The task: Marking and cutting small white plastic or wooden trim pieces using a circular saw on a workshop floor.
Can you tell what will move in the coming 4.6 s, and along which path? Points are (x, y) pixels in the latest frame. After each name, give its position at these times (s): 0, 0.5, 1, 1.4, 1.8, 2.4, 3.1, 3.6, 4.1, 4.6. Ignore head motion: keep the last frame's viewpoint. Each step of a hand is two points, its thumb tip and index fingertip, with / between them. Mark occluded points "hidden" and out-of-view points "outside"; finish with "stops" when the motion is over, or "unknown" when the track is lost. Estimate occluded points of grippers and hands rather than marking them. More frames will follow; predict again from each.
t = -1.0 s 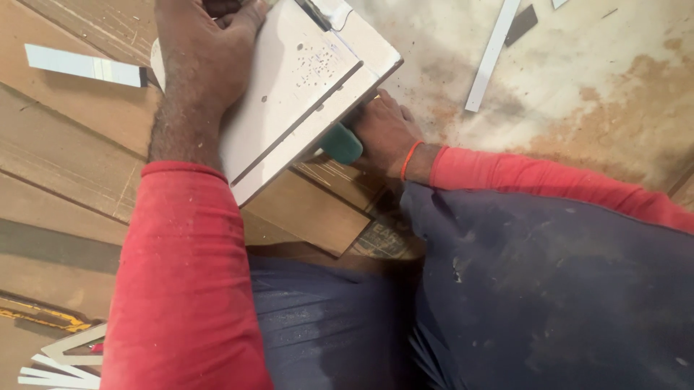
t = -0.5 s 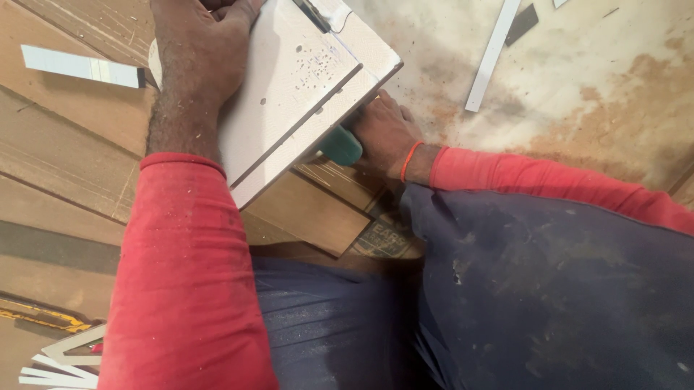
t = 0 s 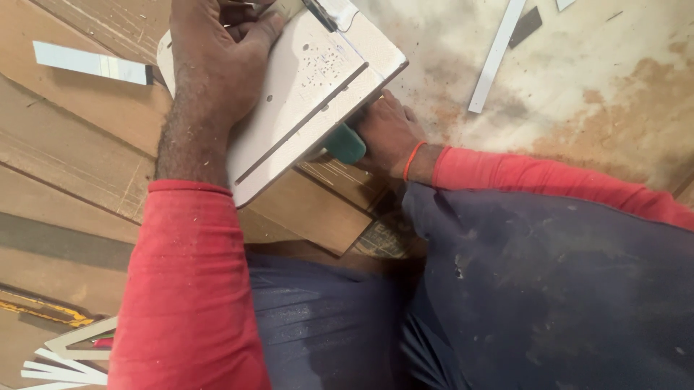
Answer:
left hand: (277, 13)/outside outside outside (273, 3)/(260, 3) (281, 14)/(270, 4) outside outside/(246, 2) outside outside outside
right hand: (343, 152)/(347, 127) (345, 154)/(347, 130) (343, 157)/(342, 121) (341, 157)/(338, 116) (343, 155)/(338, 116) (344, 156)/(343, 130) stops

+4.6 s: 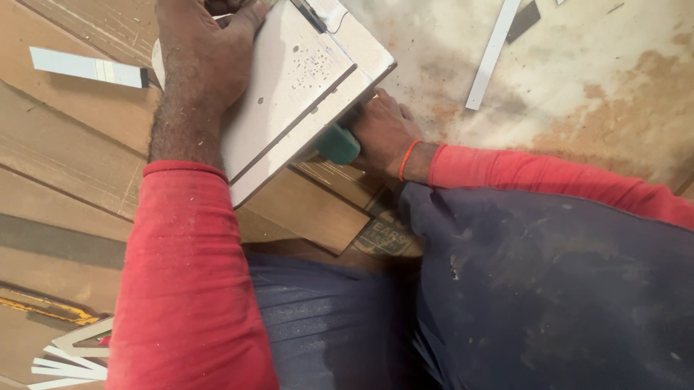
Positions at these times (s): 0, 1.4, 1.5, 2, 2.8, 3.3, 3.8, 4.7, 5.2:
small beige trim piece: (268, 3) (286, 8) (287, 8) (285, 6) (274, 6) (273, 4) (271, 3) (276, 8) (280, 13)
left hand: outside (276, 12)/(265, 0) (279, 12)/outside (278, 12)/outside (269, 14)/outside (268, 7)/outside outside (266, 15)/outside (271, 22)/(262, 1)

